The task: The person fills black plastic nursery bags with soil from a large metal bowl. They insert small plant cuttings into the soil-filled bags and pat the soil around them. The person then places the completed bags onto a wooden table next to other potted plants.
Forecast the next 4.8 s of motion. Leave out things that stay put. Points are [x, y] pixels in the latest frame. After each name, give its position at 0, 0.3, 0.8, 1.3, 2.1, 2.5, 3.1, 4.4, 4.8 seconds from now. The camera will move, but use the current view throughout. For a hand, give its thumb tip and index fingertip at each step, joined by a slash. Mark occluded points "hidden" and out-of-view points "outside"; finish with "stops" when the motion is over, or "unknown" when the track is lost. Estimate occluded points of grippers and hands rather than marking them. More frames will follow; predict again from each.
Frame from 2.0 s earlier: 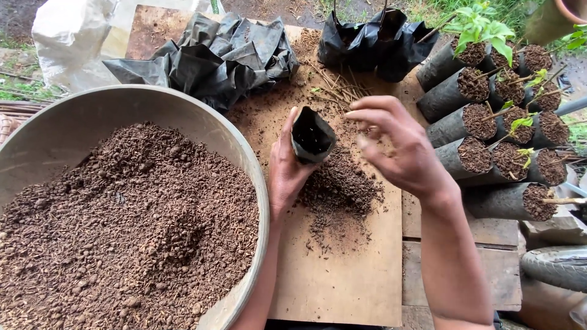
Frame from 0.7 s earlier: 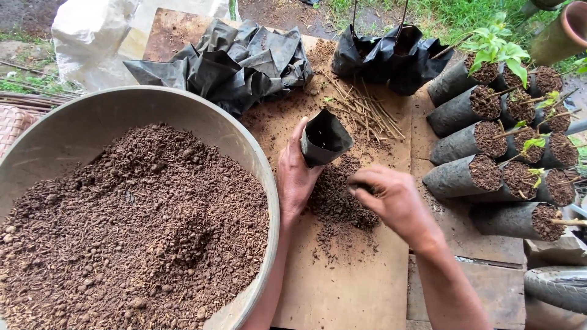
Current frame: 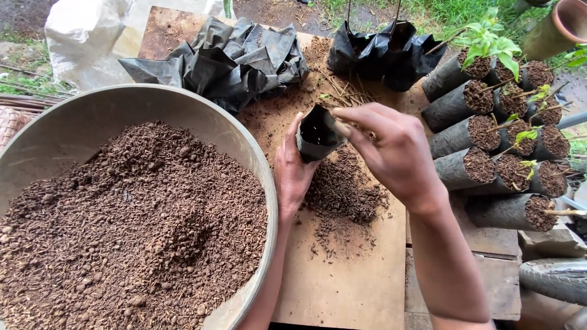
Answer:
right hand: [340, 126]/[330, 112] [327, 191]/[331, 155] [335, 151]/[328, 137] [346, 207]/[328, 192] [348, 141]/[341, 122] [325, 128]/[313, 113] [308, 184]/[318, 170] [345, 219]/[345, 186] [358, 214]/[333, 192]

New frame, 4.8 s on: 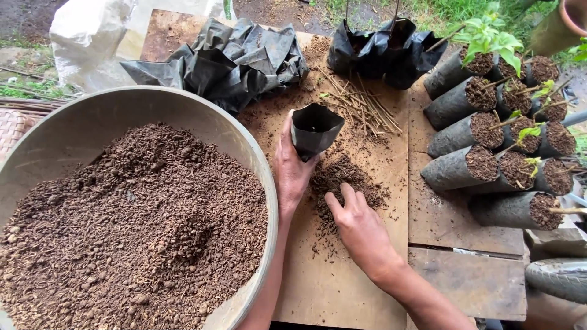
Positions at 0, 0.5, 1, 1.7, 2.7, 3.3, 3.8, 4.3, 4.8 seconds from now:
right hand: [357, 214]/[332, 192] [345, 166]/[337, 157] [319, 119]/[311, 109] [341, 199]/[324, 189] [323, 131]/[308, 126] [314, 136]/[301, 136] [331, 171]/[343, 163] [325, 213]/[325, 197] [361, 215]/[337, 198]

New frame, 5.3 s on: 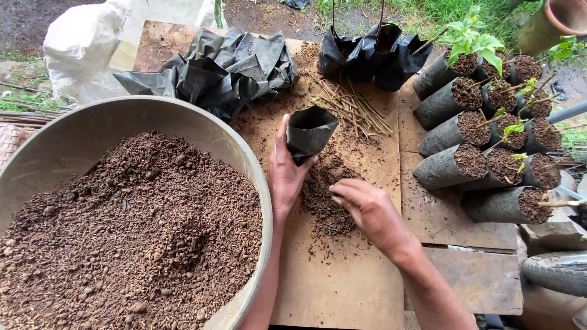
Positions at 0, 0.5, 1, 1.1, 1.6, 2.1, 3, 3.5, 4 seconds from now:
black plastic nursery bag: [310, 133] [308, 134] [304, 145] [302, 144] [307, 134] [309, 132] [299, 132] [308, 133] [314, 139]
right hand: [343, 195]/[331, 187] [324, 123]/[312, 110] [305, 139]/[302, 138] [301, 138]/[299, 134] [308, 143]/[311, 140] [346, 132]/[338, 130] [337, 208]/[334, 182] [321, 210]/[317, 184] [353, 210]/[324, 191]

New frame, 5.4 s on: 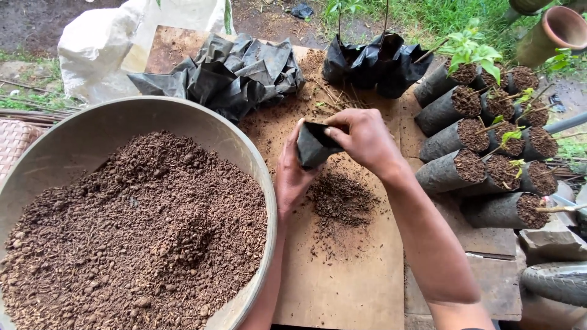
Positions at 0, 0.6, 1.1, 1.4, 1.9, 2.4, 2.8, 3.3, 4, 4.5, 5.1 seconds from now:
right hand: [328, 131]/[323, 124] [331, 127]/[326, 122] [334, 147]/[339, 126] [338, 151]/[335, 147] [312, 201]/[317, 190] [325, 197]/[325, 189] [333, 209]/[328, 182] [351, 205]/[333, 197] [328, 134]/[320, 127] [343, 230]/[339, 182] [329, 190]/[337, 184]

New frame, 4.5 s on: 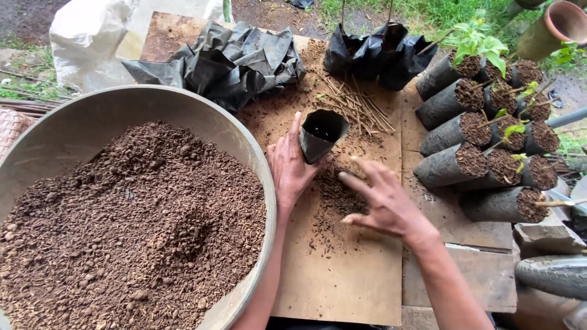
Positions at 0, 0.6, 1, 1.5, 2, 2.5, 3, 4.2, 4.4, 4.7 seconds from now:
left hand: [329, 160]/[294, 114] [329, 158]/[295, 113] [326, 160]/[294, 115] [326, 161]/[295, 117] [339, 160]/[283, 116] [269, 265]/[264, 225] [147, 207]/[135, 193] [341, 175]/[344, 164] [330, 179]/[337, 167] [307, 185]/[313, 169]
right hand: [340, 224]/[336, 174] [327, 183]/[335, 177] [386, 101]/[381, 117] [356, 64]/[342, 87] [382, 107]/[327, 102] [243, 148]/[216, 159] [140, 188]/[152, 178] [346, 170]/[342, 160] [343, 173]/[336, 166] [367, 169]/[348, 155]

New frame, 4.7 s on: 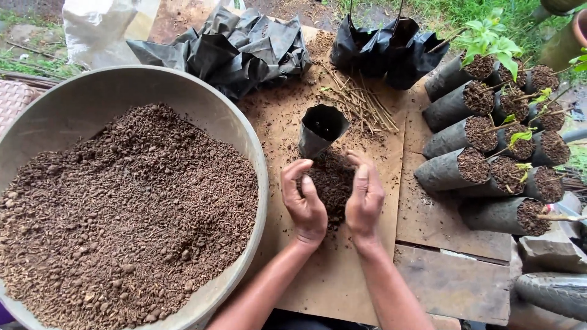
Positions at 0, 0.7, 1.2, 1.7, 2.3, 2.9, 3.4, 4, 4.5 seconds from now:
left hand: [302, 178]/[310, 163] [312, 165]/[293, 113] [331, 147]/[310, 101] [329, 153]/[306, 97] [333, 154]/[309, 99] [335, 147]/[297, 94] [340, 153]/[299, 100] [339, 153]/[304, 102] [334, 157]/[305, 102]
right hand: [364, 167]/[347, 152] [362, 187]/[355, 164] [355, 203]/[344, 165] [355, 193]/[344, 179] [334, 133]/[326, 119] [339, 125]/[334, 105] [333, 213]/[328, 181] [359, 216]/[332, 193] [341, 179]/[332, 165]

